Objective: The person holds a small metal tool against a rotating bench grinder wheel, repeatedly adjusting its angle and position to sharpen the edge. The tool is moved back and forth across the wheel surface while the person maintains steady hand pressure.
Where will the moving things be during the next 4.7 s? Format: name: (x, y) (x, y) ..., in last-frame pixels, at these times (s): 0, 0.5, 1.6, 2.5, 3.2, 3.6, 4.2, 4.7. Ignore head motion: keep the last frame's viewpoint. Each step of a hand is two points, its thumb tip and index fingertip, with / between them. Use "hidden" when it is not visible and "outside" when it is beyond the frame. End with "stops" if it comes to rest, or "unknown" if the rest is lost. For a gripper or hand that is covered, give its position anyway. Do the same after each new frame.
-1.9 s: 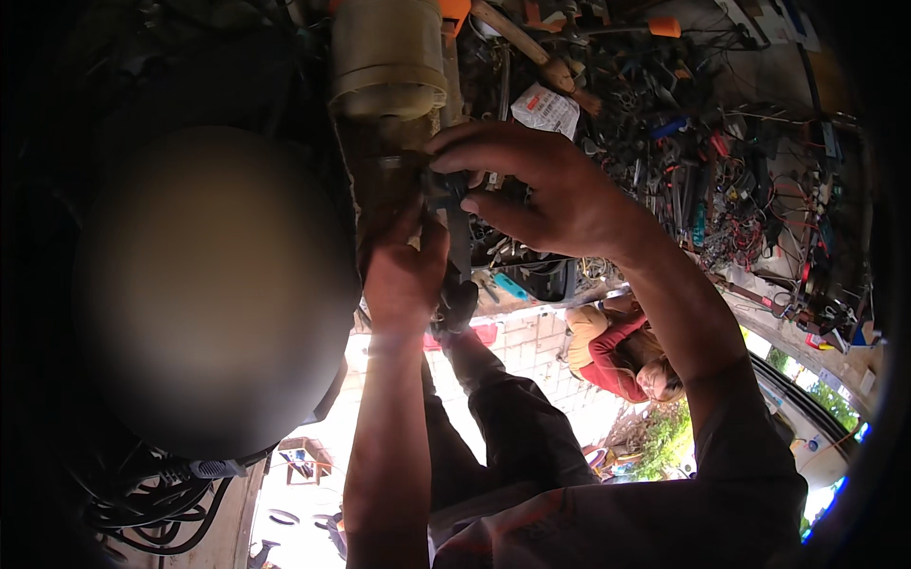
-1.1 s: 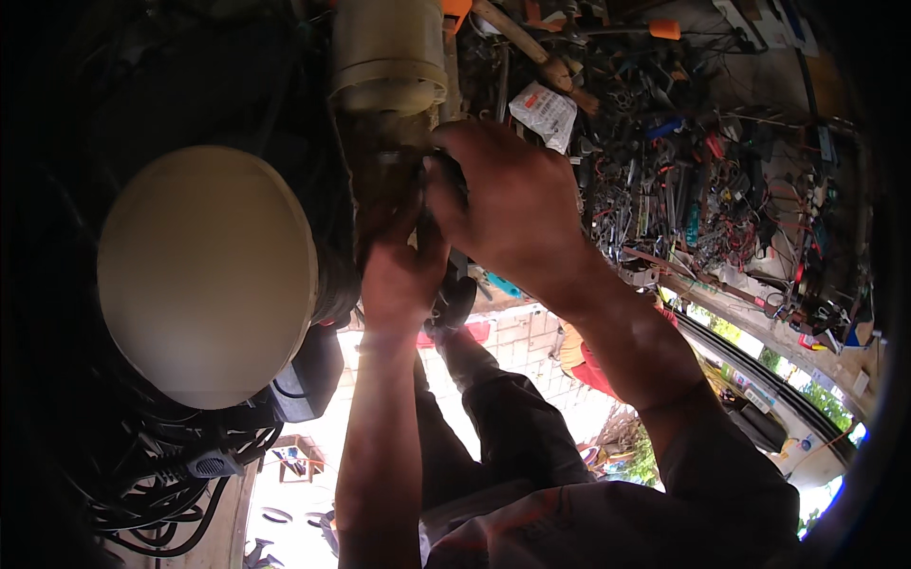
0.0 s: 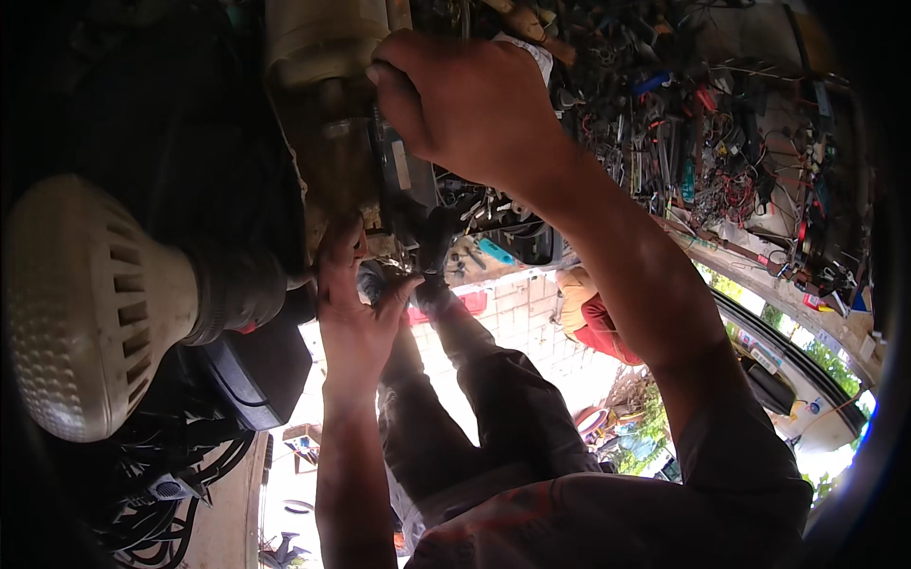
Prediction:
left hand: (417, 285)/(356, 220) (415, 274)/(355, 216) (411, 279)/(345, 219) (393, 266)/(347, 212) (389, 166)/(377, 148) (384, 170)/(366, 142) (383, 171)/(374, 145) (386, 170)/(378, 153)
right hand: (376, 85)/(405, 83) (371, 65)/(401, 61) (375, 69)/(410, 66) (410, 53)/(451, 80) (330, 95)/(382, 85) (446, 102)/(448, 77) (401, 143)/(406, 94) (403, 144)/(406, 95)

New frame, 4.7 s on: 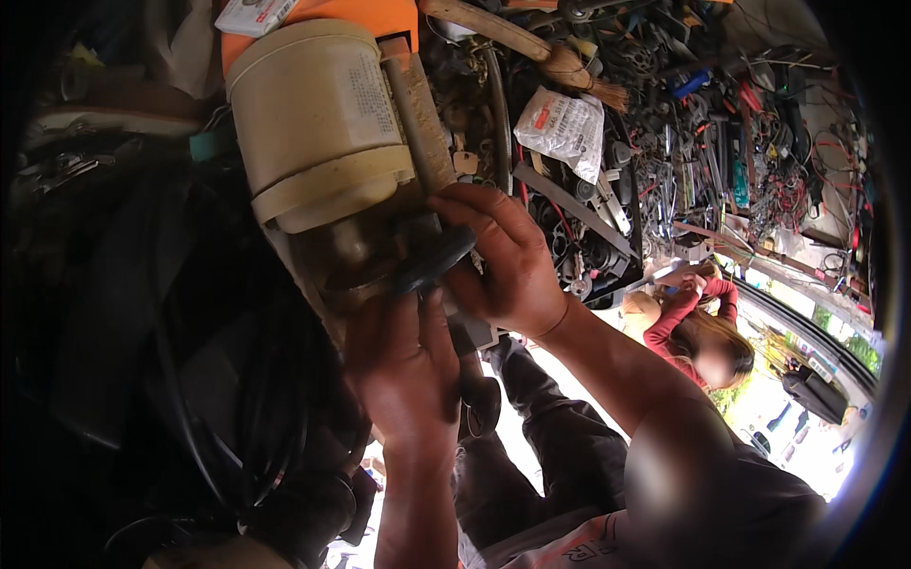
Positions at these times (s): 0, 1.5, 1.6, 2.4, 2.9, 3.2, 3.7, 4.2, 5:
dark metal clamp carriage: (458, 309) (456, 306) (457, 306) (452, 305) (457, 291) (466, 313) (458, 282) stops
left hand: (430, 293)/(418, 276) (429, 295)/(410, 267) (428, 297)/(405, 265) (432, 297)/(413, 264) (428, 288)/(403, 254) (426, 290)/(418, 268) (422, 323)/(413, 286) (467, 393)/(415, 343) (499, 383)/(468, 342)
right hand: (445, 254)/(439, 202) (444, 254)/(438, 200) (445, 254)/(439, 200) (446, 267)/(466, 246) (269, 223)/(339, 300) (292, 154)/(341, 240) (482, 92)/(427, 137) (487, 112)/(465, 145) (464, 102)/(449, 133)

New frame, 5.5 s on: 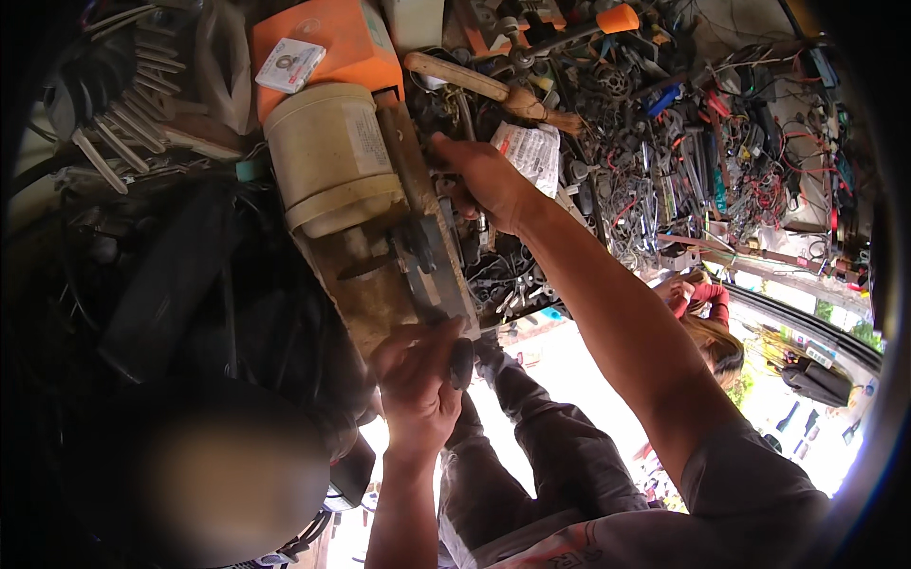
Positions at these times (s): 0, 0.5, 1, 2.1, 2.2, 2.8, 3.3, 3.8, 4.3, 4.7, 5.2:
left hand: (471, 357)/(456, 324) (456, 347)/(457, 321) (469, 355)/(450, 323) (468, 354)/(452, 323) (470, 355)/(450, 323) (465, 373)/(403, 332) (470, 371)/(405, 330) (464, 368)/(403, 332) (483, 456)/(439, 435) (483, 443)/(443, 436) (476, 439)/(444, 431)
right hand: (436, 133)/(433, 173) (437, 135)/(429, 168) (434, 138)/(432, 173) (434, 141)/(430, 173) (434, 140)/(430, 172) (448, 231)/(443, 233) (459, 279)/(450, 247) (455, 299)/(446, 252) (451, 317)/(441, 248) (453, 317)/(439, 249) (453, 315)/(448, 240)

